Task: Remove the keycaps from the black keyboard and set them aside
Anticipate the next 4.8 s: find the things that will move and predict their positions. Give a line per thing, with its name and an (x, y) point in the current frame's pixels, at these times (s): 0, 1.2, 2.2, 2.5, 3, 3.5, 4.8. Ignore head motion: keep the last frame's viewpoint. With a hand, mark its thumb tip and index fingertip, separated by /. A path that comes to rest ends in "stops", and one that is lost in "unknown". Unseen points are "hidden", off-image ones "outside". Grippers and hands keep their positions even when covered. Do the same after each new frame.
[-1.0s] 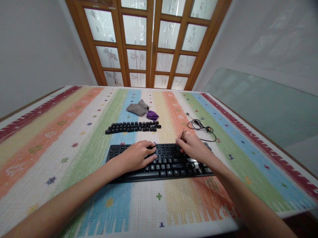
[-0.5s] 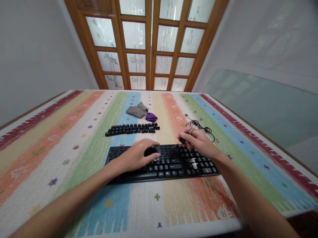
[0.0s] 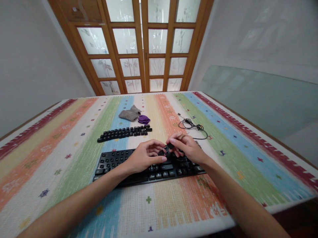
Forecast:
wire keycap puller: (174, 141) (177, 138) (176, 138) (175, 139) (159, 148) (112, 161) (97, 156)
black keycap: (165, 149) (152, 135) stops
left hand: (168, 161)/(165, 149) (152, 136)/(151, 135) (148, 133)/(148, 134) (147, 131)/(148, 130) (108, 142)/(109, 143) (101, 164)/(94, 169) (95, 170)/(89, 174)
right hand: (169, 140)/(167, 145) (174, 135)/(172, 140) (172, 137)/(170, 142) (171, 138)/(170, 142) (152, 152)/(152, 152) (102, 169)/(106, 167) (86, 169)/(98, 167)

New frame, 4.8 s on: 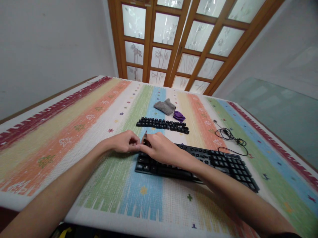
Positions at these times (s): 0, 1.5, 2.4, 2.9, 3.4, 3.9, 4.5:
wire keycap puller: (145, 138) (162, 133) (151, 146) (158, 131) (165, 127) (164, 130) (164, 131)
black keycap: hidden hidden hidden (150, 154) (152, 139) (153, 139) (151, 137)
left hand: (138, 151)/(132, 152) (138, 130)/(137, 129) (136, 128)/(137, 126) (136, 128)/(137, 127) (149, 138)/(151, 130) (151, 143)/(152, 137) (150, 139)/(148, 135)
right hand: (136, 148)/(144, 149) (154, 136)/(155, 140) (145, 153)/(148, 153) (149, 135)/(154, 143) (157, 128)/(157, 133) (156, 132)/(155, 136) (156, 132)/(158, 139)

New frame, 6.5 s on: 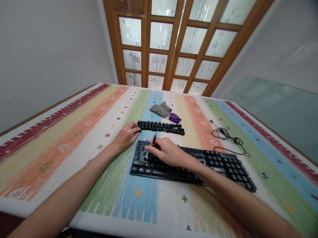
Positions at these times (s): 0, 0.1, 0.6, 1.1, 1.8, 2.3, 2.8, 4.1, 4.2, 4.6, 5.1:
wire keycap puller: (154, 141) (153, 141) (154, 140) (161, 134) (165, 135) (169, 140) (162, 150) (170, 136) (170, 134) (175, 132) (174, 135)
black keycap: hidden hidden hidden (150, 156) (150, 145) (151, 142) (146, 136) hidden hidden hidden hidden
black keycap: hidden hidden hidden hidden hidden hidden hidden (159, 155) (159, 151) (158, 141) (160, 143)
left hand: (139, 132)/(141, 131) (138, 132)/(139, 129) (135, 133)/(136, 132) (141, 134)/(141, 131) (151, 149)/(152, 143) (150, 143)/(151, 141) (147, 137)/(147, 136) (145, 132)/(144, 132) (145, 130)/(145, 131) (159, 141)/(160, 134) (160, 145)/(160, 142)
right hand: (145, 149)/(150, 151) (145, 148)/(150, 151) (146, 146)/(151, 152) (152, 136)/(156, 143) (156, 137)/(157, 145) (160, 144)/(161, 149) (154, 156)/(155, 157) (161, 138)/(163, 146) (162, 137)/(163, 144) (166, 134)/(164, 139) (167, 137)/(166, 141)

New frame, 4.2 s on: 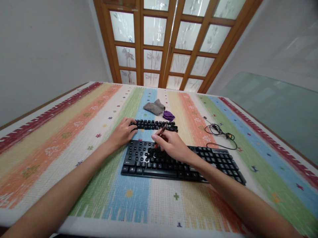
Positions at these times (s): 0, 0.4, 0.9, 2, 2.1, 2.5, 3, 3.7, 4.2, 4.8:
wire keycap puller: (160, 133) (164, 131) (165, 134) (160, 149) (157, 150) (156, 138) (162, 134) (170, 133) (171, 135) (170, 146)
black keycap: (150, 151) (149, 140) (150, 142) (142, 129) (142, 129) hidden hidden hidden hidden hidden
black keycap: hidden hidden hidden hidden hidden hidden (152, 157) (153, 139) (155, 141) (145, 130)
left hand: (137, 130)/(138, 130) (149, 140)/(151, 133) (151, 144)/(152, 141) (143, 131)/(142, 132) (143, 132)/(143, 132) (142, 131)/(142, 132) (140, 131)/(139, 132) (153, 145)/(155, 133) (155, 145)/(156, 141) (145, 132)/(146, 131)
right hand: (152, 136)/(154, 143) (155, 133)/(154, 138) (157, 136)/(156, 140) (151, 155)/(153, 157) (148, 158)/(150, 159) (148, 143)/(153, 151) (154, 138)/(157, 147) (161, 136)/(159, 137) (163, 137)/(162, 139) (159, 154)/(160, 156)

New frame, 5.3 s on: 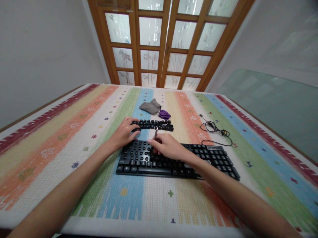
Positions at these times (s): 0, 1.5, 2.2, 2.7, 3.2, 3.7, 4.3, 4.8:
wire keycap puller: (155, 136) (161, 135) (166, 137) (171, 140) (174, 139) (167, 148) (158, 140) (158, 142)
black keycap: hidden (147, 144) (149, 140) (151, 147) (149, 141) (144, 133) (144, 130) hidden
left hand: (139, 131)/(140, 130) (142, 130)/(142, 129) (150, 145)/(151, 138) (151, 151)/(153, 146) (148, 144)/(150, 142) (144, 135)/(145, 134) (146, 131)/(145, 130) (144, 132)/(142, 133)
right hand: (147, 142)/(151, 150) (152, 138)/(151, 141) (160, 140)/(157, 138) (160, 143)/(160, 146) (162, 144)/(162, 149) (157, 156)/(158, 156) (151, 147)/(155, 150) (152, 155)/(157, 155)

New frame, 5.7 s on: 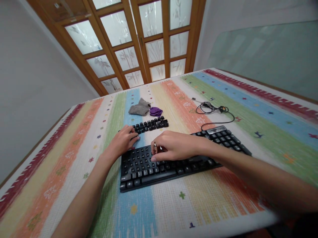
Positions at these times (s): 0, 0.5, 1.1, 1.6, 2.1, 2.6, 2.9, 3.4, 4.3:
wire keycap puller: (155, 148) (155, 148) (155, 143) (157, 131) (160, 127) (160, 129) (161, 128) (161, 119) (159, 118)
black keycap: hidden hidden hidden (158, 154) (155, 140) (155, 142) (155, 140) (147, 136) (147, 134)
left hand: (139, 137)/(139, 137) (138, 138)/(137, 138) (139, 137)/(138, 137) (152, 152)/(152, 149) (156, 156)/(155, 150) (154, 156)/(152, 151) (154, 158)/(155, 149) (152, 141)/(150, 136) (152, 138)/(149, 134)
right hand: (152, 160)/(156, 158) (152, 161)/(157, 158) (151, 157)/(155, 155) (151, 139)/(155, 143) (152, 136)/(154, 140) (153, 140)/(154, 143) (154, 138)/(154, 140) (154, 123)/(153, 124) (154, 117)/(153, 120)

